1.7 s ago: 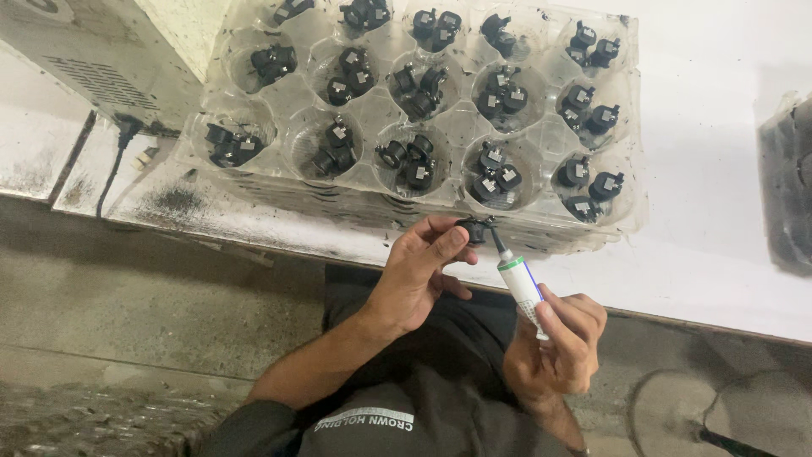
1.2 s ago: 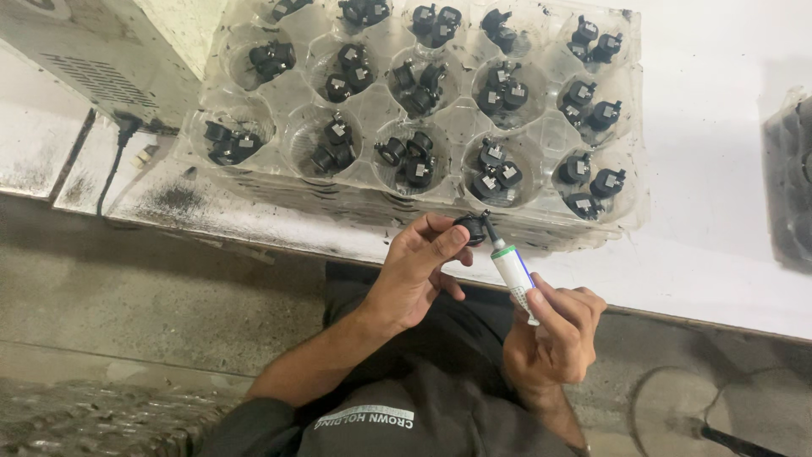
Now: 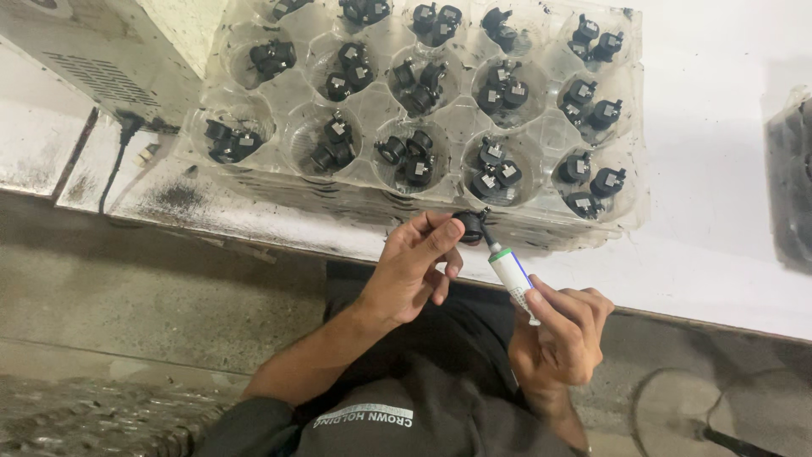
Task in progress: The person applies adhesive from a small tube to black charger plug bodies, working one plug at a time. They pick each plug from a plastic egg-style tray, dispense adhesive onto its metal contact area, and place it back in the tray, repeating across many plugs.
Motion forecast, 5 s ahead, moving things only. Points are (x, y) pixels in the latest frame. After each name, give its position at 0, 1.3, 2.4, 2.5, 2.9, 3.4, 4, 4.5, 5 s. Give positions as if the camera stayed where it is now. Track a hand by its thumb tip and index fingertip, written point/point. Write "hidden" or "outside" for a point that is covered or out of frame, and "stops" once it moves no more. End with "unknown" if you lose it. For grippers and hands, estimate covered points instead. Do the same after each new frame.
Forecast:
white adhesive tube: (511, 274) (620, 268) (587, 272) (573, 261) (510, 267) (486, 264) (485, 267) (486, 267) (491, 265)
black charger plug: (468, 226) (524, 39) stops
black charger plug: (494, 22) hidden (564, 327) (551, 321) (456, 209) (439, 209) (437, 212) (442, 222) (446, 228)
left hand: (452, 224)/(461, 224) (488, 24)/(477, 11) (540, 320)/(550, 311) (528, 328)/(544, 304) (442, 226)/(450, 192) (431, 228)/(439, 192) (430, 230)/(436, 194) (432, 230)/(444, 207) (432, 231)/(435, 226)
right hand: (517, 295)/(531, 290) (629, 297)/(647, 288) (591, 301)/(612, 299) (578, 292)/(602, 287) (519, 287)/(537, 286) (500, 290)/(510, 283) (503, 291)/(508, 285) (501, 291)/(510, 288) (510, 288)/(514, 284)

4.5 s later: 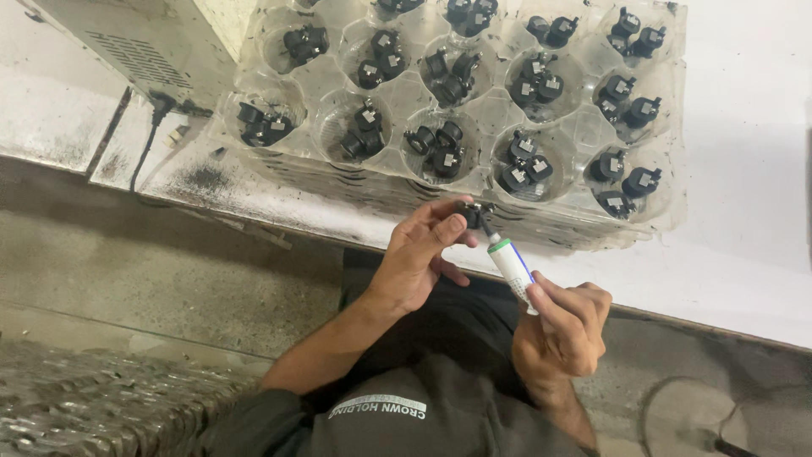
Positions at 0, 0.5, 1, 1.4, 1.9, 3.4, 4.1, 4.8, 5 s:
white adhesive tube: (510, 264) (515, 262) (513, 259) (516, 263) (558, 254) (575, 327) (650, 257) (523, 278) (523, 276)
black charger plug: (471, 216) (473, 222) (473, 220) (473, 221) (525, 68) hidden (555, 13) stops
black charger plug: (538, 27) (538, 27) (538, 27) (538, 27) (538, 27) hidden (509, 173) (478, 209) (479, 212)
left hand: (457, 224)/(469, 201) (456, 224)/(459, 220) (458, 225)/(462, 220) (458, 224)/(462, 221) (525, 84)/(520, 62) (541, 42)/(527, 21) (491, 190)/(505, 147) (464, 229)/(474, 188) (462, 230)/(474, 190)
right hand: (523, 289)/(534, 287) (532, 287)/(539, 282) (531, 285)/(537, 282) (527, 285)/(539, 284) (565, 275)/(583, 273) (584, 352)/(624, 358) (670, 282)/(685, 262) (534, 297)/(547, 298) (533, 295)/(548, 293)

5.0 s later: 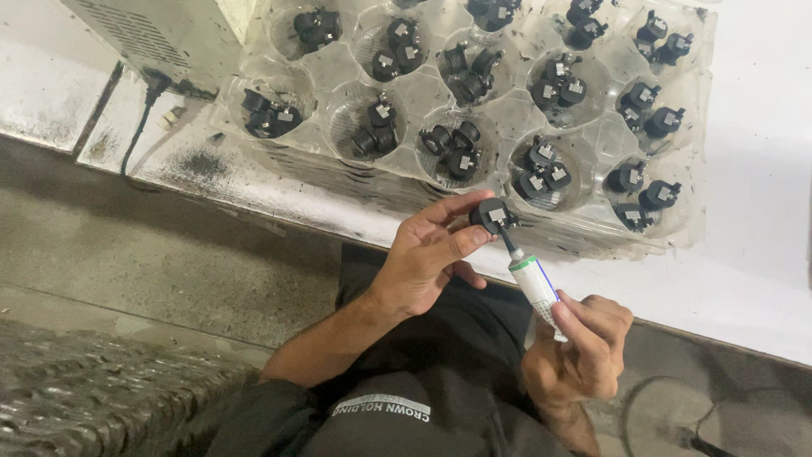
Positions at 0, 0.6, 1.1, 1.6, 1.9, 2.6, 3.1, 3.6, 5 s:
white adhesive tube: (534, 286) (536, 289) (544, 288) (543, 286) (541, 284) (540, 286) (538, 287) (565, 273) (715, 293)
black charger plug: (491, 216) (492, 217) (501, 232) (499, 233) (500, 234) (501, 235) (499, 237) (520, 180) (557, 13)
left hand: (474, 236)/(487, 194) (476, 235)/(488, 197) (482, 240)/(489, 221) (481, 240)/(483, 228) (482, 242)/(483, 231) (483, 243)/(483, 232) (479, 239)/(482, 233) (503, 175)/(499, 171) (567, 101)/(557, 67)
right hand: (542, 305)/(561, 306) (547, 308)/(561, 311) (553, 309)/(570, 312) (557, 308)/(567, 311) (554, 308)/(564, 307) (555, 312)/(563, 309) (554, 312)/(560, 311) (574, 299)/(587, 299) (714, 323)/(741, 317)

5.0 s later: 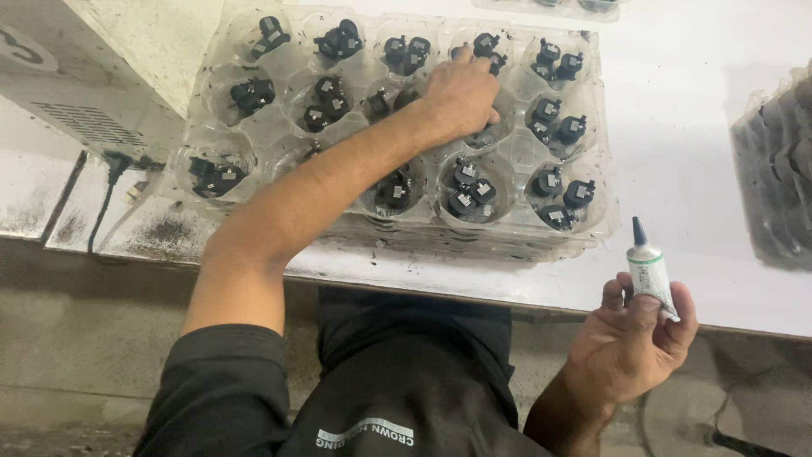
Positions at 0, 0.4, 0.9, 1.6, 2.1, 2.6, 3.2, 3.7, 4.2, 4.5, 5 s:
white adhesive tube: (650, 275) (652, 262) (601, 310) (530, 295) (505, 296) (506, 295) (491, 292) (489, 293) (491, 294) (498, 293) (492, 288)
black charger plug: hidden hidden (530, 363) (454, 245) (441, 238) (443, 237) (441, 235) (440, 236) (442, 245) stops
left hand: (494, 125)/(479, 98) (503, 130)/(510, 108) (537, 375)/(534, 341) (444, 265)/(451, 228) (434, 257)/(442, 218) (435, 256)/(445, 219) (433, 255)/(441, 216) (430, 255)/(438, 218) (433, 256)/(443, 230) (433, 254)/(436, 244) (434, 257)/(436, 250)
right hand: (654, 303)/(676, 294) (659, 293)/(679, 276) (591, 329)/(626, 330) (540, 314)/(552, 314) (511, 315)/(525, 314) (512, 316)/(526, 315) (501, 312)/(508, 308) (502, 314)/(506, 308) (503, 315)/(507, 312) (509, 313)/(514, 312) (508, 309)/(507, 306)

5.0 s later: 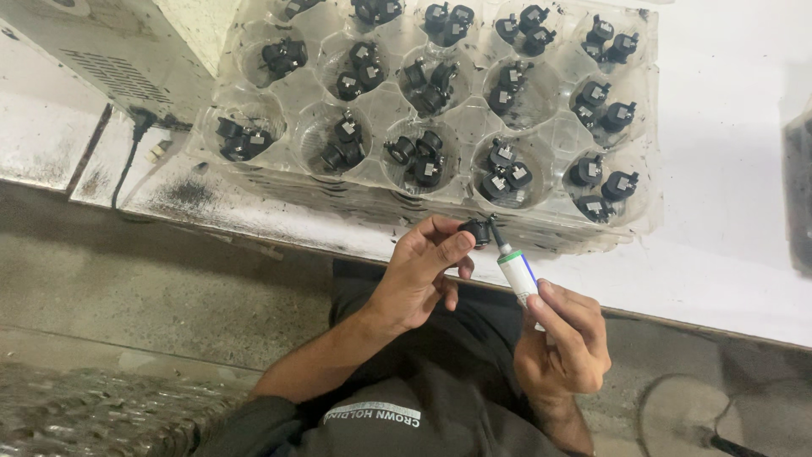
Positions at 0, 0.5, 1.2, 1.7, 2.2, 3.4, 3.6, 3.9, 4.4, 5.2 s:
white adhesive tube: (519, 277) (517, 279) (590, 270) (619, 271) (629, 271) (556, 291) (548, 289) (524, 287) (517, 278) (518, 281)
black charger plug: (475, 232) (473, 235) (536, 92) (533, 112) stops
black charger plug: (511, 77) (511, 77) hidden hidden hidden (523, 308) (480, 226) (469, 208) stops
left hand: (462, 240)/(463, 233) (458, 236)/(460, 233) (536, 110)/(536, 84) (496, 85)/(513, 78) (488, 84)/(499, 76) (517, 332)/(530, 291) (471, 248)/(479, 211) (456, 231)/(464, 188) (462, 235)/(470, 192) (464, 233)/(473, 196)
right hand: (532, 300)/(534, 297) (526, 303)/(532, 298) (594, 292)/(610, 290) (627, 294)/(646, 293) (640, 298)/(657, 296) (564, 312)/(584, 315) (558, 307)/(577, 312) (534, 308)/(550, 311) (529, 300)/(543, 298) (540, 314)/(544, 301)

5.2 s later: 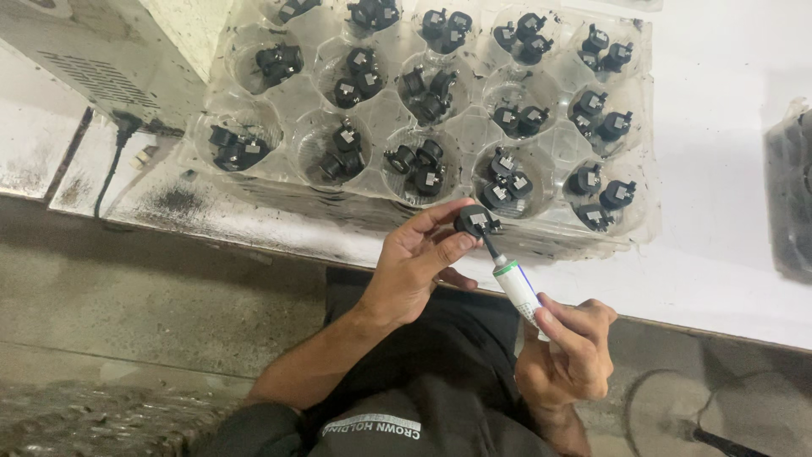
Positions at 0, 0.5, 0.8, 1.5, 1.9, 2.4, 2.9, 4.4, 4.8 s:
white adhesive tube: (518, 288) (532, 295) (523, 285) (519, 283) (519, 284) (522, 289) (569, 274) (631, 278) (603, 320)
black charger plug: (475, 221) (475, 235) (475, 239) (475, 239) (474, 239) (475, 242) (499, 102) (517, 82) (517, 82)
black charger plug: (505, 117) (505, 117) (505, 117) (505, 117) (505, 117) (505, 117) hidden (499, 102) (565, 346)
left hand: (464, 241)/(471, 203) (461, 243)/(461, 233) (462, 247)/(461, 237) (463, 249)/(463, 241) (461, 249)/(461, 239) (458, 243)/(459, 245) (516, 128)/(510, 102) (512, 98)/(495, 88) (566, 341)/(574, 329)
right hand: (540, 321)/(545, 309) (541, 309)/(556, 320) (531, 304)/(548, 312) (531, 303)/(545, 307) (531, 304)/(544, 306) (534, 309)/(548, 311) (584, 299)/(598, 296) (641, 304)/(657, 284) (610, 339)/(637, 342)

